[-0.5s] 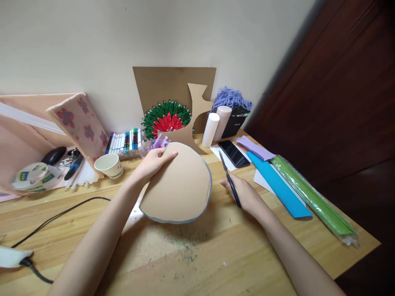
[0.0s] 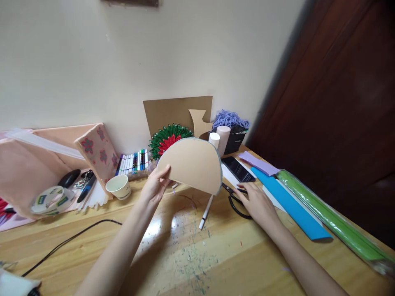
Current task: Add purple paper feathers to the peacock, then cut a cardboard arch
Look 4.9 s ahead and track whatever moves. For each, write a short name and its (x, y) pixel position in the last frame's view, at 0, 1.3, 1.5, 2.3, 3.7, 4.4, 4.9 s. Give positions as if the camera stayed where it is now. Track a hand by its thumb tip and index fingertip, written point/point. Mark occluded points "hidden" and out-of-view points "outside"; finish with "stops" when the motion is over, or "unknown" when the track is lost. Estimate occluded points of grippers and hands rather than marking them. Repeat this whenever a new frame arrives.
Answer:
brown cardboard arch: (191, 165) (189, 157) (194, 161) (195, 169) (196, 165) (201, 175) (197, 194)
black scissors: (235, 197) (238, 190) (240, 191) (231, 198) (239, 188) (239, 188) (249, 189)
left hand: (171, 167)/(169, 160) (176, 169)/(174, 165) (179, 170)/(177, 167) (182, 173)/(178, 171) (181, 175)/(179, 172) (183, 184)/(184, 182) (173, 170)/(173, 172)
right hand: (235, 190)/(235, 189) (232, 191)/(236, 193) (246, 185)/(230, 195) (233, 196)/(226, 207) (232, 183)/(230, 192) (230, 186)/(229, 184) (255, 181)/(231, 190)

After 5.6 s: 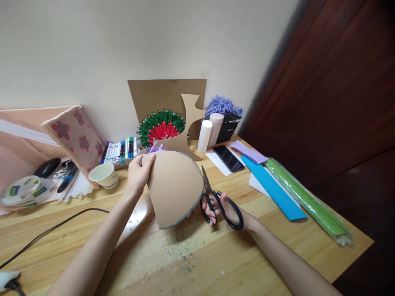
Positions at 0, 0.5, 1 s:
right hand: (226, 193)/(204, 210) (224, 196)/(205, 208) (211, 199)/(207, 207)

